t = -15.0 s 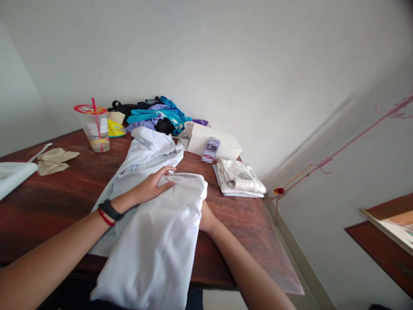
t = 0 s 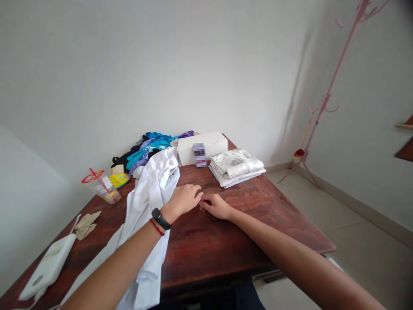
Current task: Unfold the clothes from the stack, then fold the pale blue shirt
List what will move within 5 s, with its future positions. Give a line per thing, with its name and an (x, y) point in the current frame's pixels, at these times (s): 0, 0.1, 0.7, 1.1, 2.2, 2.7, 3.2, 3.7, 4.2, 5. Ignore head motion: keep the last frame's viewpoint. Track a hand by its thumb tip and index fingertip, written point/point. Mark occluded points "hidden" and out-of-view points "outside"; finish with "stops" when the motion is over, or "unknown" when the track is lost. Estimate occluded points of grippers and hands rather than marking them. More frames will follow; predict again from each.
left hand: (201, 192)/(201, 191) (200, 193)/(203, 191) (193, 194)/(198, 195) (193, 193)/(198, 194) (197, 195)/(200, 200) (197, 198)/(201, 200) (199, 198)/(202, 202) (199, 198)/(204, 201) stops
right hand: (200, 203)/(200, 210) (200, 202)/(200, 209) (199, 196)/(199, 201) (205, 189)/(202, 192) (205, 194)/(203, 197) unknown

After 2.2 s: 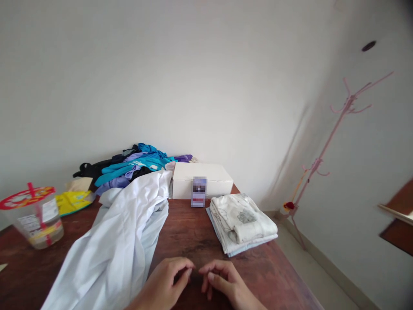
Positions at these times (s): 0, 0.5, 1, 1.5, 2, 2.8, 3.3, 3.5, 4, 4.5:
left hand: (193, 268)/(196, 277) (191, 271)/(195, 277) (194, 274)/(198, 280) (195, 274)/(201, 281) (198, 277)/(204, 284) (200, 281)/(204, 286) (199, 280)/(203, 283) stops

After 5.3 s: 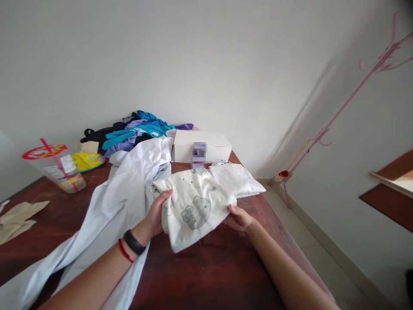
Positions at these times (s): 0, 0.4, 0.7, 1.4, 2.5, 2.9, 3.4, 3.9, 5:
cream Hello Kitty print shirt: (195, 207) (197, 229) (192, 232) (189, 248) (189, 248) (190, 247) (191, 246) (190, 247) (199, 231)
left hand: (174, 191)/(187, 190) (177, 191)/(189, 196) (167, 180)/(187, 187) (180, 194)/(183, 202) (179, 192)/(178, 190) (177, 188)/(177, 190) (174, 188)/(175, 183) (177, 191)/(175, 191) (171, 185)/(172, 183)
right hand: (227, 206)/(212, 202) (221, 189)/(209, 196) (216, 200)/(212, 197) (217, 194)/(210, 198) (212, 203)/(207, 197) (212, 204)/(207, 197) (213, 204)/(210, 197) (216, 204)/(221, 203) (228, 194)/(229, 190)

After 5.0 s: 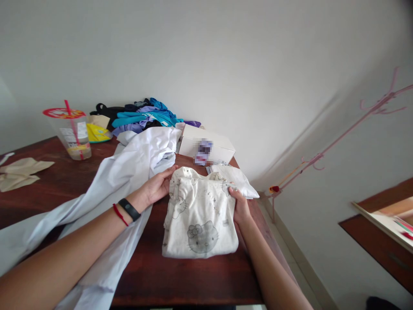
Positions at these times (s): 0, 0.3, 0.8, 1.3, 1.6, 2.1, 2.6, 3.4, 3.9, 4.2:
cream Hello Kitty print shirt: (201, 214) (201, 216) (201, 217) (196, 209) (195, 207) (196, 207) (191, 243) (191, 246) stops
left hand: (179, 170)/(179, 169) (181, 177)/(182, 176) (187, 187)/(190, 181) (179, 182)/(184, 180) (178, 173)/(181, 172) (184, 179)/(183, 172) (192, 190)/(190, 196) (195, 196)/(192, 198) stops
right hand: (229, 190)/(229, 187) (231, 190)/(231, 188) (230, 190)/(230, 189) (225, 187)/(225, 188) (219, 189)/(218, 187) (232, 184)/(223, 187) (220, 190)/(212, 194) (214, 193)/(208, 196) stops

